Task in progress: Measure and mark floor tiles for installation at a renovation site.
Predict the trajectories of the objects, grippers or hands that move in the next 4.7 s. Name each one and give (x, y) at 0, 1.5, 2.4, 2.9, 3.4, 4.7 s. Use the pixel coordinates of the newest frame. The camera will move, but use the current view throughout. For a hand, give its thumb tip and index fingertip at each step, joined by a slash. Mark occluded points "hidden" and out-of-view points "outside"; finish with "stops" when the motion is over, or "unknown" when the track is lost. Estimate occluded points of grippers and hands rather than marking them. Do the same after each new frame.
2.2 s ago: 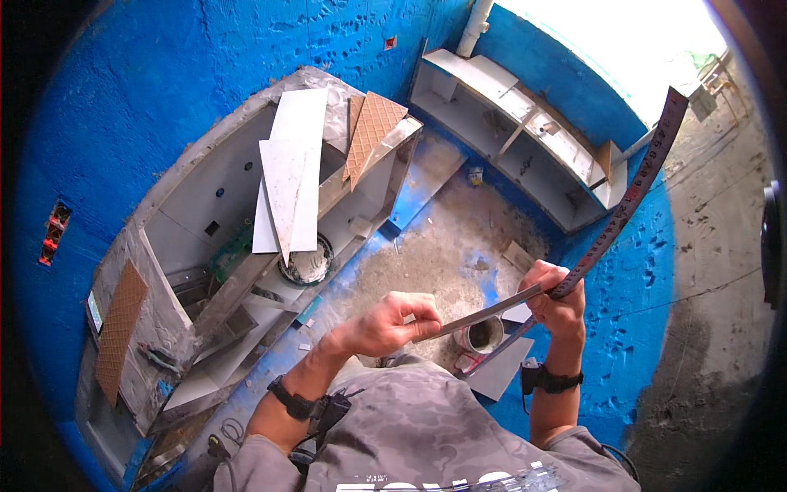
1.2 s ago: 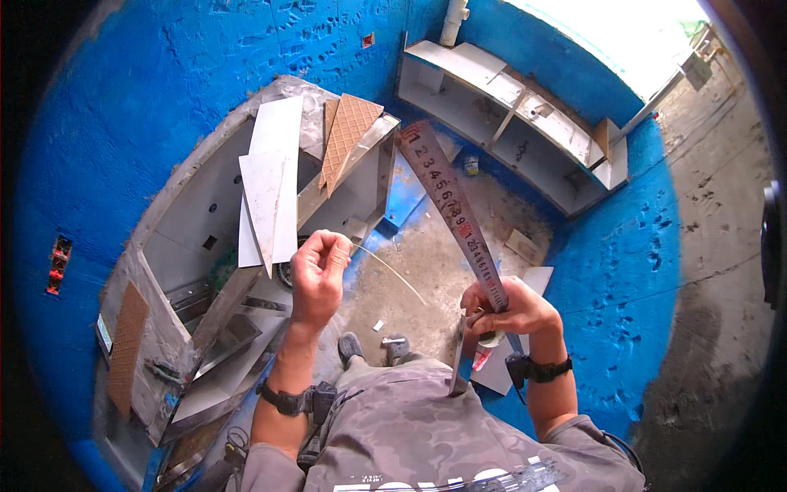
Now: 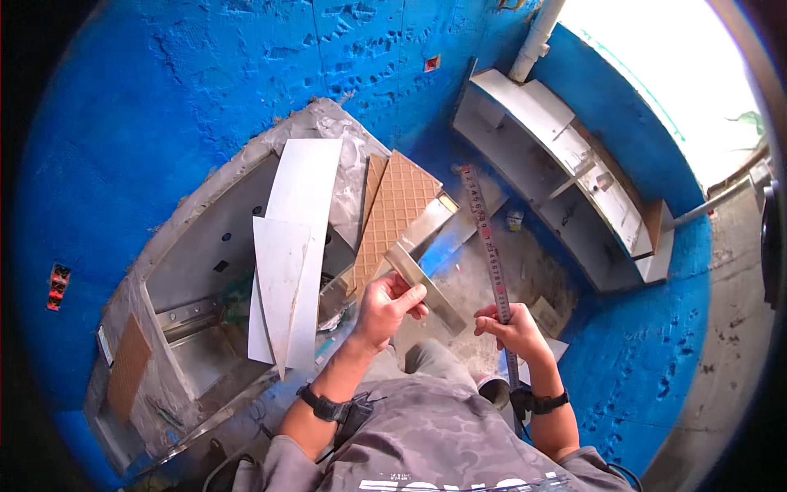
long steel ruler: (499, 295) (424, 167) (440, 189) (414, 211) (365, 329) (389, 333)
narrow beige tile strip: (425, 289) (406, 202) (421, 224) (399, 211) stops
left hand: (423, 287)/(420, 291) (413, 233)/(403, 237) (405, 231)/(389, 225) (398, 199)/(406, 204) (284, 362)/(279, 355) (390, 280)/(391, 289)
right hand: (479, 319)/(479, 319) (420, 180)/(421, 186) (446, 209)/(445, 214) (442, 214)/(433, 222) (473, 183)/(464, 195) (415, 160)/(415, 175)

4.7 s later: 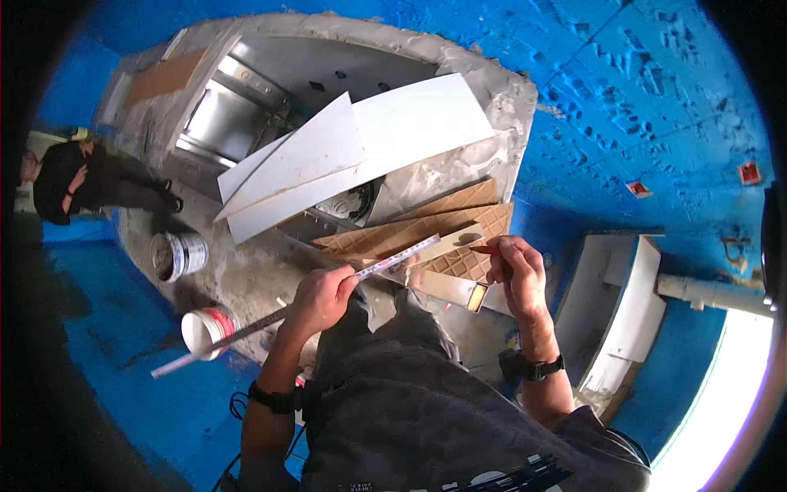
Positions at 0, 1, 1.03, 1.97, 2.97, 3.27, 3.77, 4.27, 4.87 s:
long steel ruler: (298, 306) (306, 295) (306, 295) (311, 295) (326, 290) (327, 290) (324, 289) stops
red pencil: (504, 264) (470, 212) (471, 212) (471, 213) (487, 241) (486, 243) (486, 237) stops
left hand: (355, 279)/(347, 284) (366, 270)/(365, 271) (367, 270)/(367, 270) (381, 266)/(378, 268) stops
right hand: (507, 240)/(489, 248) (463, 233)/(464, 227) (464, 233)/(464, 226) (465, 236)/(466, 230) (485, 243)/(485, 238) (483, 245)/(482, 236) (485, 239)/(488, 232) (487, 250)/(487, 235) (482, 242)/(484, 242)

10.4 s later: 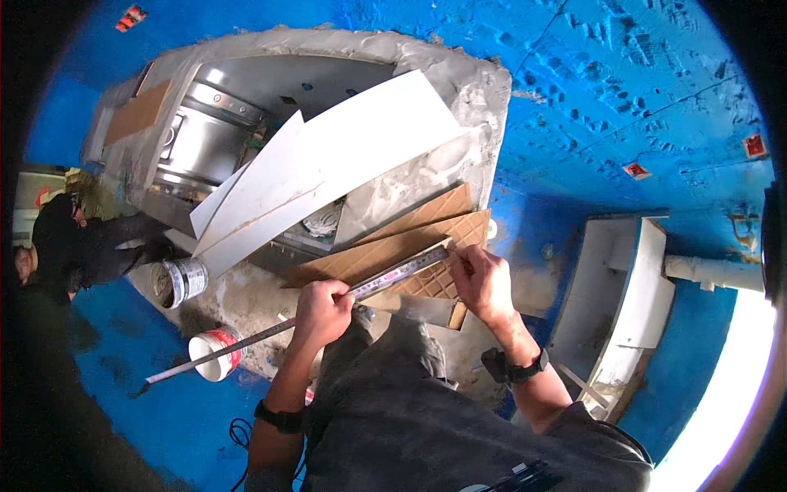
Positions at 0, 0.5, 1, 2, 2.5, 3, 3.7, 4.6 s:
long steel ruler: (299, 320) (296, 322) (296, 323) (334, 177) (301, 138) (277, 112) stops
red pencil: (459, 256) (458, 254) (458, 252) (543, 223) (471, 170) (447, 148) (447, 148) hidden
left hand: (349, 297)/(347, 297) (352, 298)/(346, 299) (351, 298)/(347, 298) (374, 191)/(388, 182) (349, 136)/(343, 120) (204, 255)/(261, 230) (250, 383)/(252, 371) (184, 392)/(187, 386)
right hand: (455, 257)/(463, 260) (453, 257)/(462, 263) (454, 257)/(461, 258) (545, 235)/(540, 219) (482, 176)/(477, 169) (536, 199)/(544, 188) (428, 319)/(424, 320) (161, 276)/(166, 274)

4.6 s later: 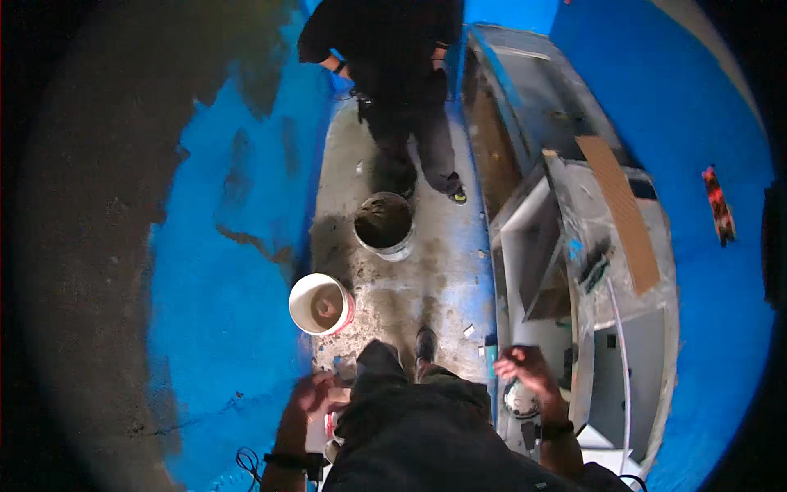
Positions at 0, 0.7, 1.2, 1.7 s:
left hand: (318, 383)/(327, 382) (263, 303)/(265, 309) (266, 243)/(272, 242) (288, 155)/(289, 163)
right hand: (499, 363)/(497, 361) (445, 271)/(452, 275) (413, 196)/(417, 196) (366, 120)/(377, 124)

